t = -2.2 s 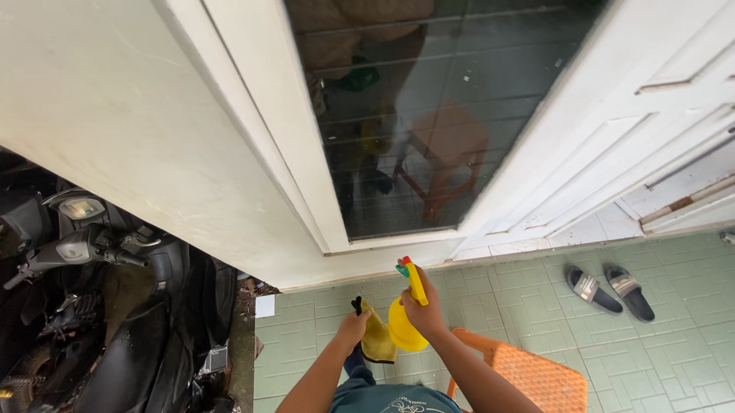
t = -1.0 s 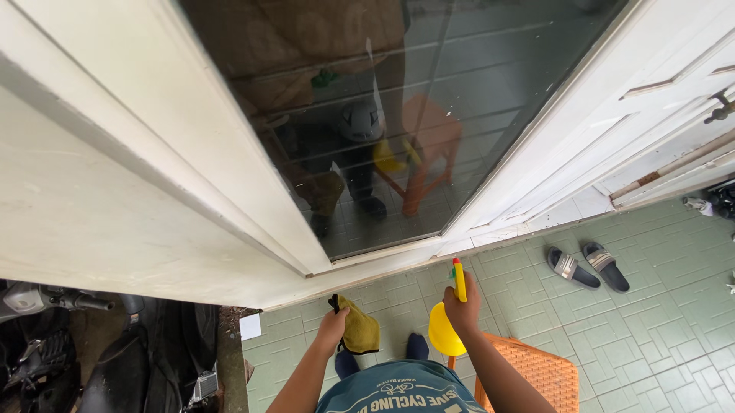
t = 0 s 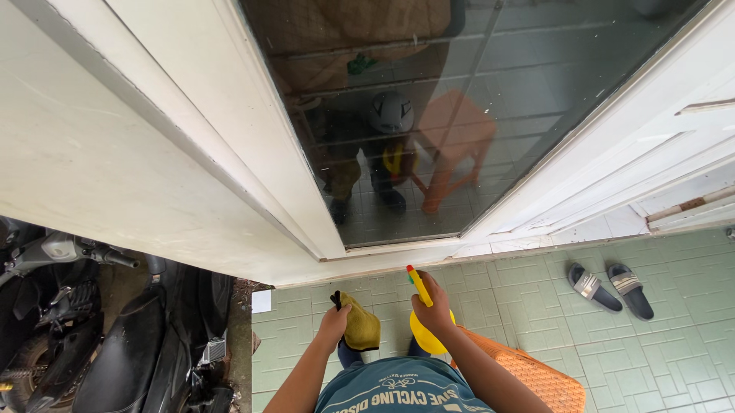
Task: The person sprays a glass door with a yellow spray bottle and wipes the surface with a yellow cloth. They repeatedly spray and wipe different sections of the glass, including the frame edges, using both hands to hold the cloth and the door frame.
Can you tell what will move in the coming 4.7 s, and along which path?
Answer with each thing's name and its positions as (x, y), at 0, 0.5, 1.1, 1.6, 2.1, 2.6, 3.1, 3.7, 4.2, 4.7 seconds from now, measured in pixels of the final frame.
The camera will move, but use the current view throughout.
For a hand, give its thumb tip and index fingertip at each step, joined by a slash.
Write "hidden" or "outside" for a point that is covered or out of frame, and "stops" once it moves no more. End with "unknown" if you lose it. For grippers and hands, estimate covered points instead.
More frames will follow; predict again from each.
yellow spray bottle: (427, 321) (451, 321) (452, 313) (428, 319) (460, 336) (431, 323) (428, 336) (495, 387) (520, 412) (525, 411)
yellow cloth with black trim: (359, 325) (364, 324) (368, 322) (360, 323) (366, 325) (360, 332) (359, 336) (454, 374) outside (485, 412)
left hand: (349, 303)/(352, 308) (355, 303)/(357, 310) (359, 301)/(361, 307) (351, 302)/(355, 307) (358, 304)/(358, 310) (351, 312)/(353, 318) (356, 319)/(356, 323) (458, 359)/(454, 357) outside/(491, 412) (492, 402)/(482, 395)
right hand: (416, 294)/(417, 274) (456, 291)/(465, 275) (454, 289)/(462, 268) (418, 293)/(418, 271) (462, 296)/(469, 279) (415, 298)/(413, 277) (429, 320)/(440, 302) (530, 384)/(543, 384) outside outside

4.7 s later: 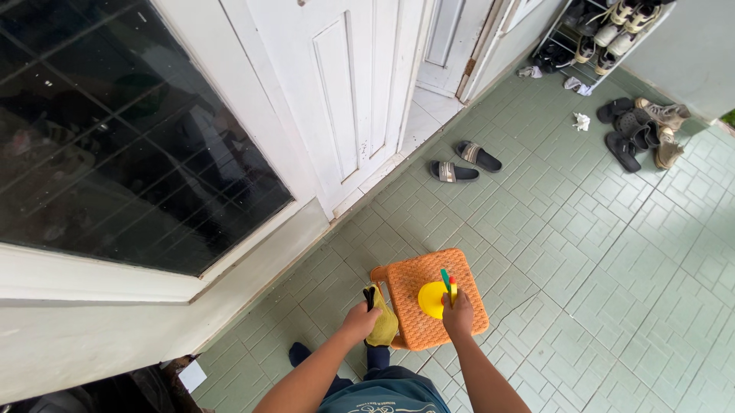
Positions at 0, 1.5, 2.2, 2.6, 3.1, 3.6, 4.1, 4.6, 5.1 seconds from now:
yellow spray bottle: (436, 297) (460, 296) (460, 296) (460, 296) hidden hidden hidden hidden hidden
yellow cloth with black trim: (381, 319) (272, 277) (252, 248) (273, 203) (265, 183) (265, 181) (268, 178) (269, 185) (274, 188)
left hand: (380, 307)/(376, 308) (273, 308)/(275, 285) (242, 253)/(246, 240) (262, 212)/(259, 195) (248, 214)/(247, 217) (253, 227)/(246, 199) (222, 263)/(225, 250) (169, 281)/(181, 278) (179, 273)/(178, 272)
right hand: (442, 287)/(452, 285) (293, 260)/(276, 261) (254, 257)/(258, 240) (283, 209)/(279, 207) (265, 183)/(279, 160) (253, 192)/(277, 163) (251, 191)/(273, 165) (258, 184)/(283, 170) (265, 185)/(289, 172)

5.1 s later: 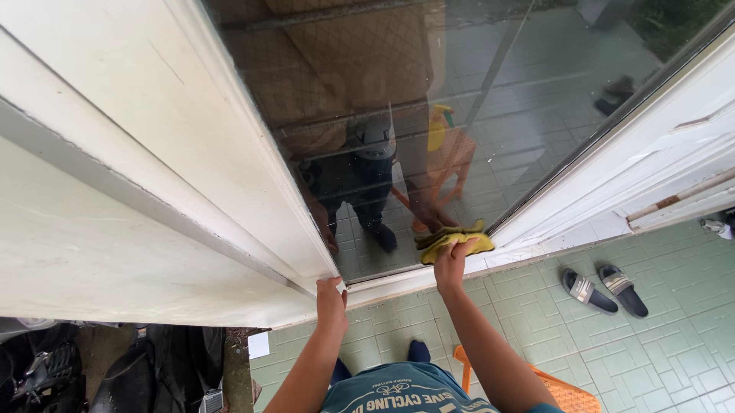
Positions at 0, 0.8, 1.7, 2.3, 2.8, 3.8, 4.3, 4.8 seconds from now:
yellow cloth with black trim: (456, 244) (449, 241) (392, 250) (397, 245) (378, 243) (381, 249) (379, 252) (373, 249)
left hand: (338, 280)/(333, 276) (343, 277)/(338, 275) (336, 277)/(337, 273) (342, 280)/(341, 274) (342, 282)/(334, 276) (360, 277)/(362, 260) (368, 278)/(356, 257) (365, 275)/(354, 252)
right hand: (452, 239)/(476, 235) (461, 228)/(450, 222) (412, 233)/(393, 229) (372, 264)/(379, 243) (381, 271)/(363, 255) (389, 270)/(368, 262) (393, 271)/(385, 250) (388, 273)/(381, 247)

